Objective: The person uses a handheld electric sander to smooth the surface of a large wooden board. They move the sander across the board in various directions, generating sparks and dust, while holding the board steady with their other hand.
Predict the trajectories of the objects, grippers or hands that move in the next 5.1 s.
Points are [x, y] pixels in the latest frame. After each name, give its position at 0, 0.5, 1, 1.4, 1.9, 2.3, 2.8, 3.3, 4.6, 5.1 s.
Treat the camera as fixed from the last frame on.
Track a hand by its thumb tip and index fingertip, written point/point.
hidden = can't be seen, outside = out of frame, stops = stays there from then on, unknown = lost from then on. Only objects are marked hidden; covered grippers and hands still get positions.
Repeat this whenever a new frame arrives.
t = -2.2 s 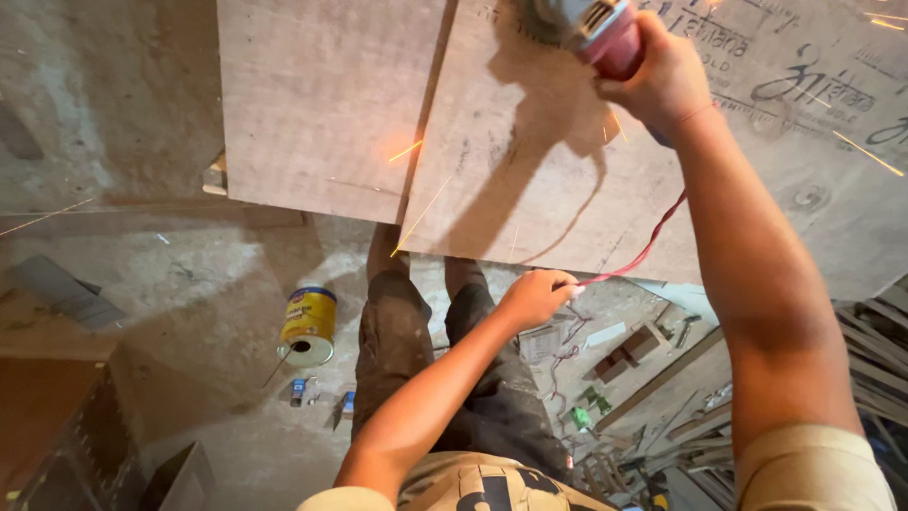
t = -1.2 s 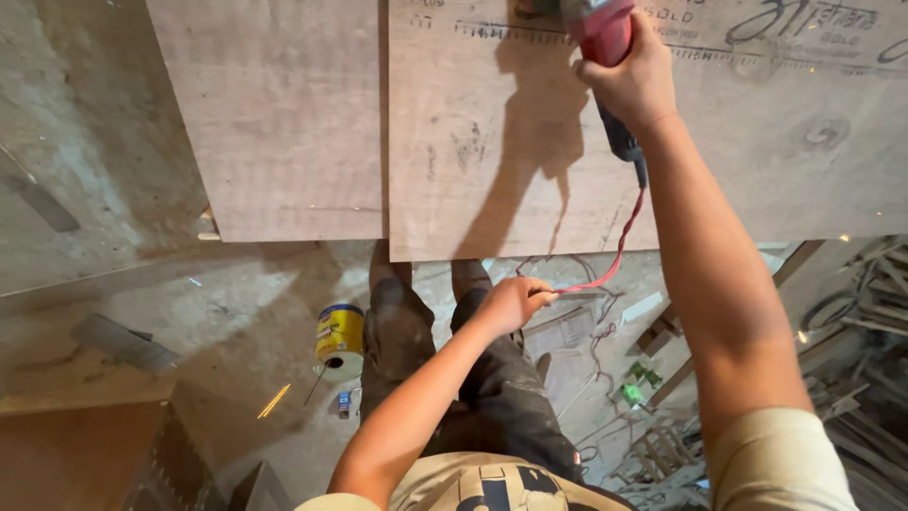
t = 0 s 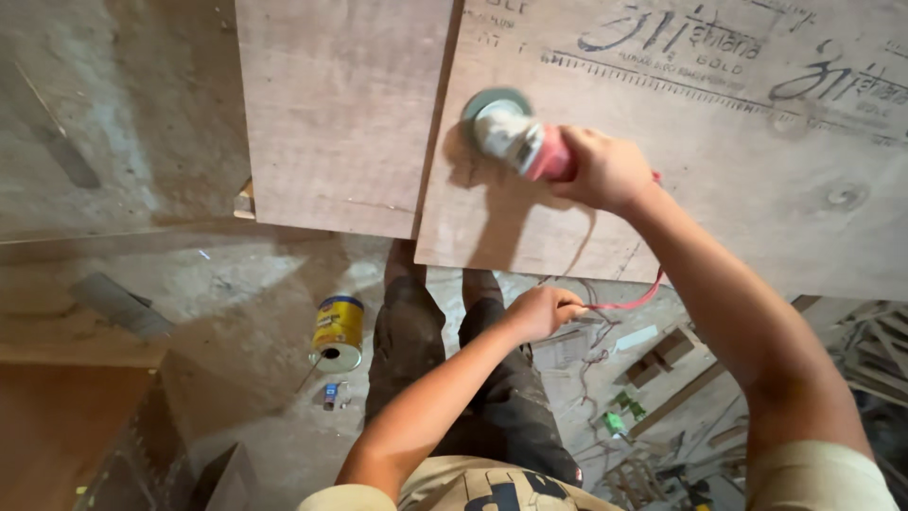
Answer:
red and silver electric sander: [548, 152] [561, 39] outside [566, 87] outside outside [646, 69] [651, 99] [736, 134] [774, 140]
red twisted power cord: [645, 298] [646, 243] [653, 237] [658, 258] [649, 213] [642, 245] [591, 312] [578, 321] [631, 334] [694, 337]
left hand: [583, 313]/[581, 308] [579, 278]/[581, 279] [586, 277]/[586, 279] [589, 293]/[588, 294] [584, 261]/[584, 267] [581, 289]/[580, 289] [534, 346]/[534, 346] [526, 344]/[522, 343] [574, 353]/[569, 347] [641, 353]/[637, 348]
right hand: [549, 186]/[564, 139] [559, 75]/[573, 23] [592, 37]/outside [575, 127]/[585, 84] [586, 3]/outside [574, 37]/outside [609, 85]/[652, 72] [623, 114]/[663, 102] [710, 135]/[738, 131] [748, 146]/[783, 140]

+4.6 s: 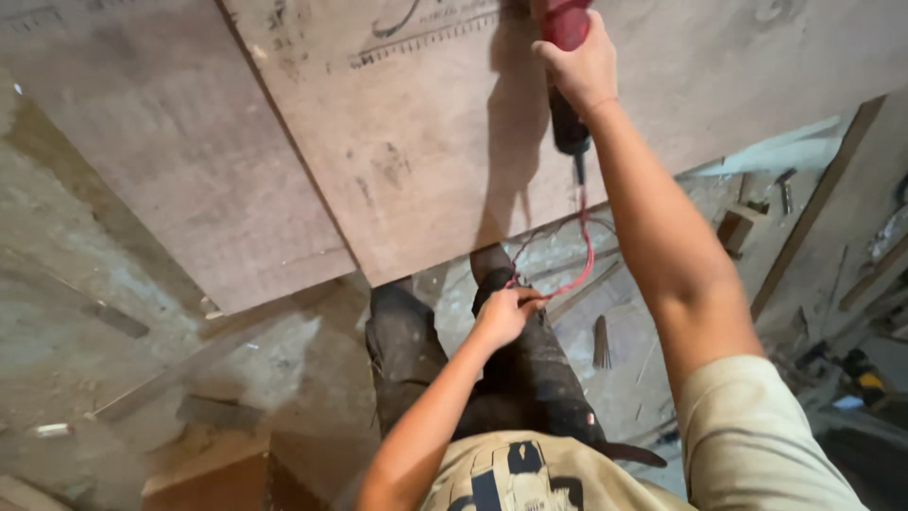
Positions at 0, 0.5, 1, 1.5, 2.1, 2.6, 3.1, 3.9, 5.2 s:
red and silver electric sander: [566, 27] [624, 5] outside outside outside outside outside outside outside
red twisted power cord: [589, 261] [653, 235] [663, 225] [611, 225] [625, 213] [610, 211] [667, 190] [701, 176] [727, 193]
left hand: [541, 303]/[538, 299] [604, 275]/[603, 271] [618, 267]/[619, 265] [599, 244]/[597, 245] [598, 253]/[591, 251] [581, 245]/[582, 247] [618, 243]/[618, 239] [654, 226]/[650, 226] [680, 228]/[673, 227]
right hand: [539, 44]/[572, 22] [600, 26]/outside [633, 8]/outside [471, 18]/outside [500, 8]/outside outside outside outside outside

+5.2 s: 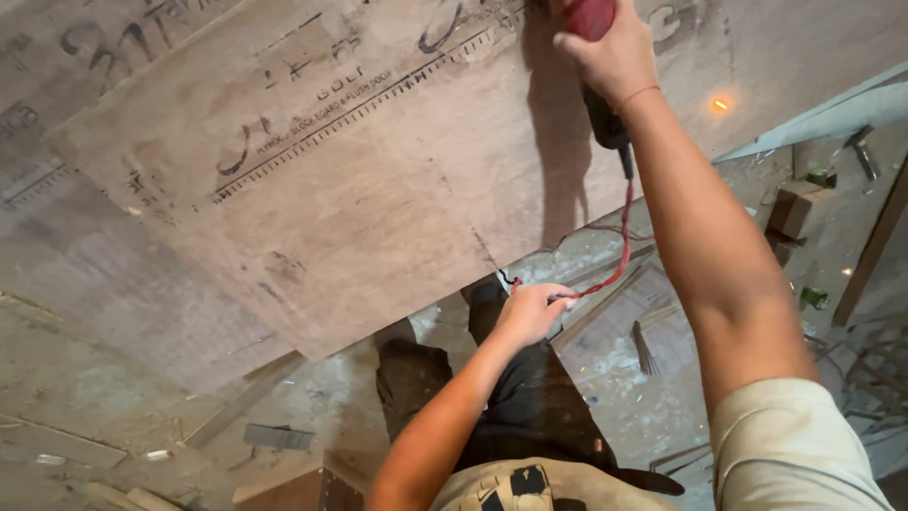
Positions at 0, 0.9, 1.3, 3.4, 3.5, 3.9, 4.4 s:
red and silver electric sander: [589, 18] [690, 38] [703, 20] hidden [636, 257] [394, 378] [423, 354]
red twisted power cord: [624, 257] [665, 225] [700, 222] [597, 281] [549, 319] hidden hidden
left hand: [571, 301]/[572, 297] [610, 276]/[608, 270] [647, 269]/[643, 264] [581, 341]/[573, 317] [557, 361]/[545, 332] [413, 391]/[411, 375] [440, 359]/[438, 345]
right hand: [560, 37]/outside outside outside unknown

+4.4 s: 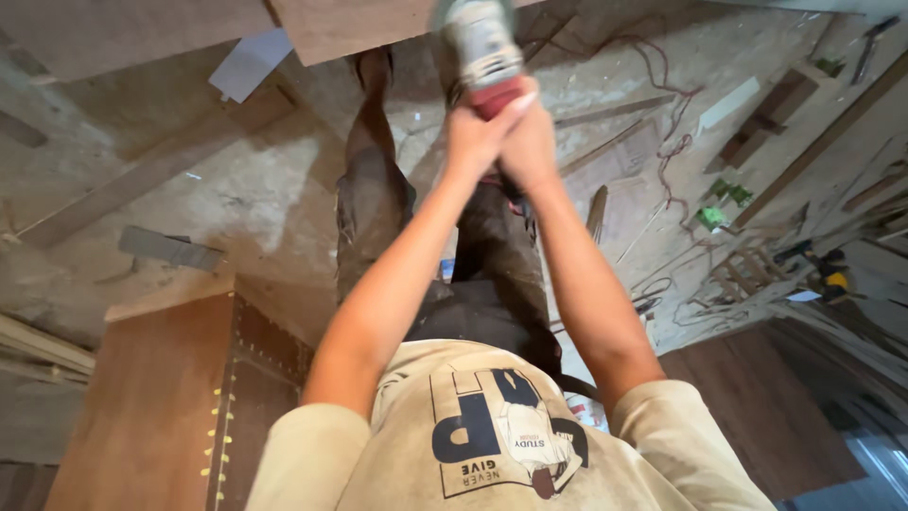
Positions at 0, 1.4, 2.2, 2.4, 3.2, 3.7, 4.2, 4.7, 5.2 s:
red and silver electric sander: [492, 94] [675, 46] [611, 17] [549, 37] [657, 5] [676, 41] [768, 15] outside [787, 13]
red twisted power cord: hidden [619, 172] [591, 153] [569, 137] [647, 119] [691, 124] [730, 128] [789, 107] [797, 87]
left hand: [523, 103]/[508, 92] [706, 63]/[663, 60] [639, 27]/[608, 25] [582, 36]/[557, 44] [699, 7]/[657, 14] [709, 42]/[673, 43] [797, 23]/[759, 18] [884, 7]/[826, 21] [797, 25]/[769, 17]
right hand: [486, 110]/[501, 89] [658, 61]/[671, 47] [590, 46]/[613, 23] [555, 62]/[565, 34] [658, 20]/outside [690, 60]/[707, 34] [772, 28]/[782, 14] outside [809, 34]/[824, 7]

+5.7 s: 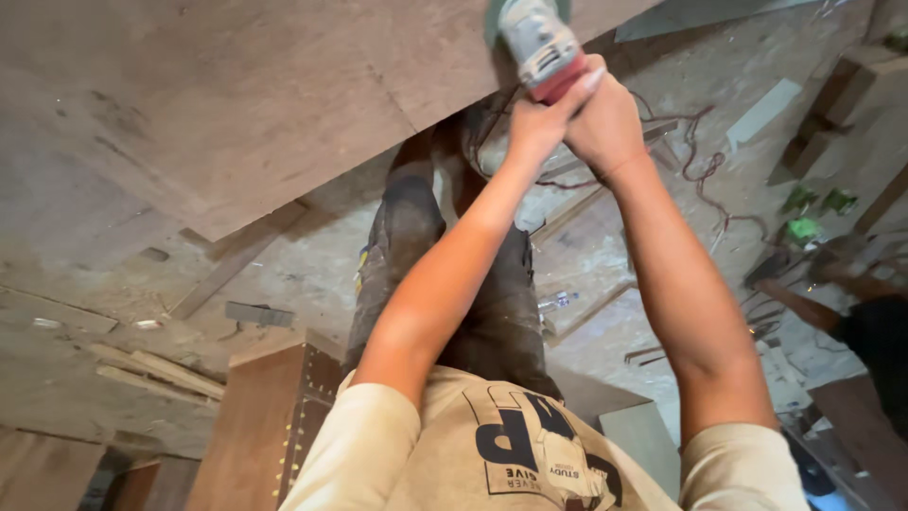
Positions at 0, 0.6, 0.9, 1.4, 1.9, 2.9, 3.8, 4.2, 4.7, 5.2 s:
red and silver electric sander: [556, 78] [607, 58] [632, 67] [659, 64] [652, 75] [766, 42] outside [732, 18] outside outside
red twisted power cord: [558, 185] [596, 190] [604, 198] hidden hidden [725, 166] [753, 120] [786, 113] [826, 104] [831, 100]
left hand: [587, 82]/[571, 84] [639, 68]/[616, 68] [663, 84]/[639, 79] [687, 75]/[650, 72] [676, 84]/[649, 81] [787, 53]/[745, 55] outside/[781, 2] [764, 28]/[727, 29] [644, 96]/[626, 93] [508, 109]/[491, 112]
right hand: [550, 94]/[574, 76] [597, 79]/[621, 61] [619, 85]/[639, 71] [652, 78]/[672, 59] [670, 92]/[685, 69] [769, 54]/[788, 38] outside [762, 30]/[779, 4] outside outside

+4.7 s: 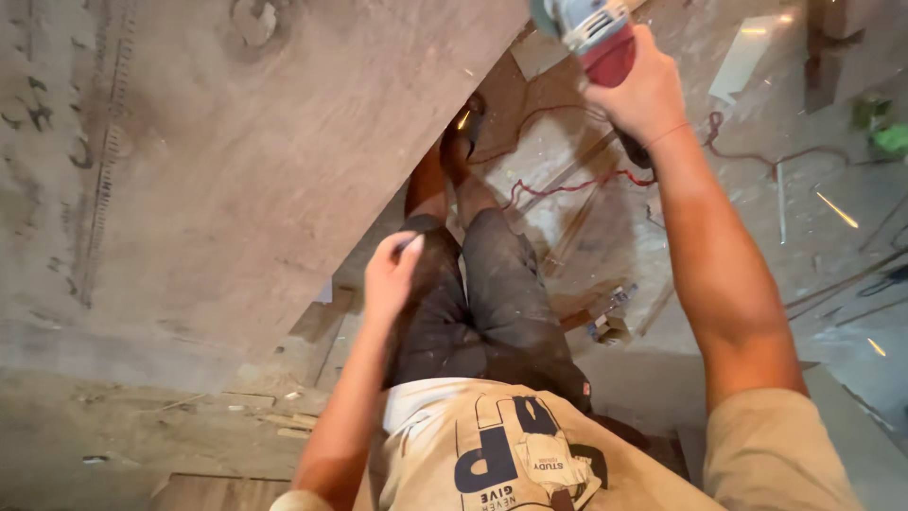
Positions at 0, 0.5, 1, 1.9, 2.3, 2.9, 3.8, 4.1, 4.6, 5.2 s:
red and silver electric sander: [607, 55] [604, 54] [540, 48] [562, 70] outside [612, 7] outside outside outside outside
red twisted power cord: [575, 186] [566, 189] [557, 180] [694, 105] [698, 67] [764, 21] outside outside outside outside
left hand: [417, 243]/[415, 236] [348, 271]/[347, 270] [305, 250]/[311, 254] [329, 149]/[314, 148] [365, 74]/[332, 98] [372, 64]/[326, 95] [361, 71]/[318, 98] [365, 65]/[325, 96] [364, 70]/[320, 95] [367, 75]/[323, 103]
right hand: [583, 80]/[623, 39] [576, 84]/[615, 39] [527, 82]/[556, 34] [565, 98]/[579, 56] outside [616, 46]/outside outside outside outside outside

